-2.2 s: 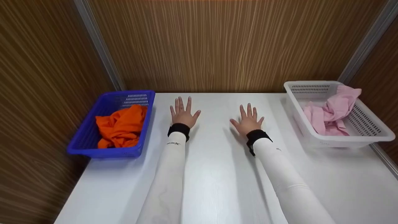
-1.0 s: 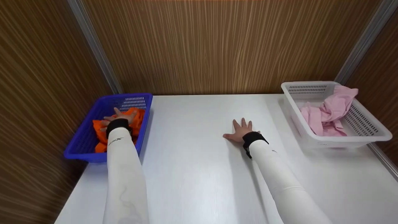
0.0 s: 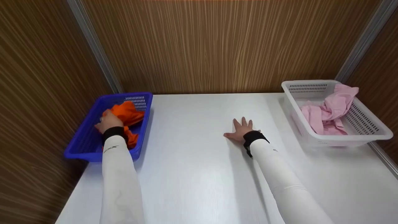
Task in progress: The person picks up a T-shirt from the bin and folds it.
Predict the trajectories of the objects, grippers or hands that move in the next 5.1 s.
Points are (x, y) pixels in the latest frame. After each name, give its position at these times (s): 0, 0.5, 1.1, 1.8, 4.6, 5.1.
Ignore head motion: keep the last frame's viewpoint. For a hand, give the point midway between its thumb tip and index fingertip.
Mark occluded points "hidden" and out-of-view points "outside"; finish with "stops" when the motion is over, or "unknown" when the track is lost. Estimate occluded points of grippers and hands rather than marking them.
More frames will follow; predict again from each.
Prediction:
orange T-shirt: (126, 118) (130, 89) (179, 78) (217, 121) (217, 124) (223, 113)
left hand: (116, 113) (123, 86) (171, 72) (211, 113) (219, 114) (206, 88)

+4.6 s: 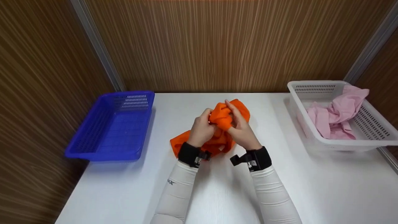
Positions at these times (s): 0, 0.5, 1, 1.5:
orange T-shirt: (219, 126) (226, 115) (217, 121) (229, 124)
left hand: (222, 115) (209, 88) (172, 104) (204, 129)
right hand: (229, 109) (216, 134) (272, 103) (289, 111)

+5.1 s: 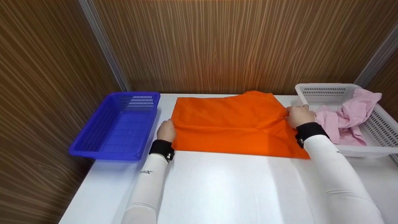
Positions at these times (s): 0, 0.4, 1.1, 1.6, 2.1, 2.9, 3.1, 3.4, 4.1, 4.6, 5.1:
orange T-shirt: (234, 125) (233, 125) (231, 128) (230, 137) (230, 140) (231, 140) (231, 141) (231, 141) (232, 147) (229, 147) (226, 146)
left hand: (176, 124) (187, 125) (185, 138) (181, 146) (179, 148) (176, 116) (175, 116) (179, 114) (181, 138) (188, 149) (174, 123)
right hand: (289, 114) (280, 119) (279, 143) (283, 148) (284, 148) (284, 115) (283, 116) (282, 118) (288, 130) (269, 114) (262, 118)

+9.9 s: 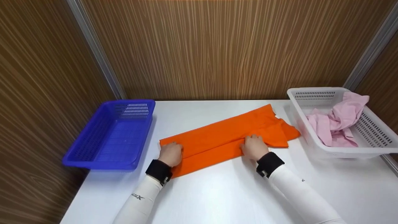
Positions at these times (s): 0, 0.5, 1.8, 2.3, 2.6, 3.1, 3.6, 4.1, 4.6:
orange T-shirt: (224, 141) (233, 145) (232, 147) (232, 147) (232, 145) (233, 145) (234, 145) (233, 159) (235, 151)
left hand: (185, 151) (206, 170) (236, 202) (237, 198) (238, 188) (232, 190) (230, 187) (226, 195) (223, 150)
right hand: (249, 140) (253, 133) (245, 180) (244, 189) (239, 194) (245, 186) (243, 188) (253, 198) (249, 149)

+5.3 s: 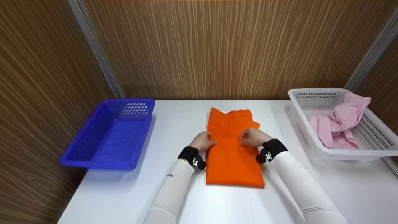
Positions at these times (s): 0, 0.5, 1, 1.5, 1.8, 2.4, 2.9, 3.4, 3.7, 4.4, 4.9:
orange T-shirt: (233, 149) (233, 148) (233, 149) (233, 149) (233, 149) (232, 147) (232, 146) (232, 144) (232, 142) (239, 168) (239, 159)
left hand: (218, 138) (213, 139) (211, 156) (211, 157) (223, 162) (235, 181) (235, 173) (233, 170) (221, 169) (220, 171) (226, 133)
right hand: (244, 140) (256, 141) (262, 159) (262, 160) (253, 157) (242, 173) (239, 177) (244, 170) (256, 170) (272, 175) (261, 137)

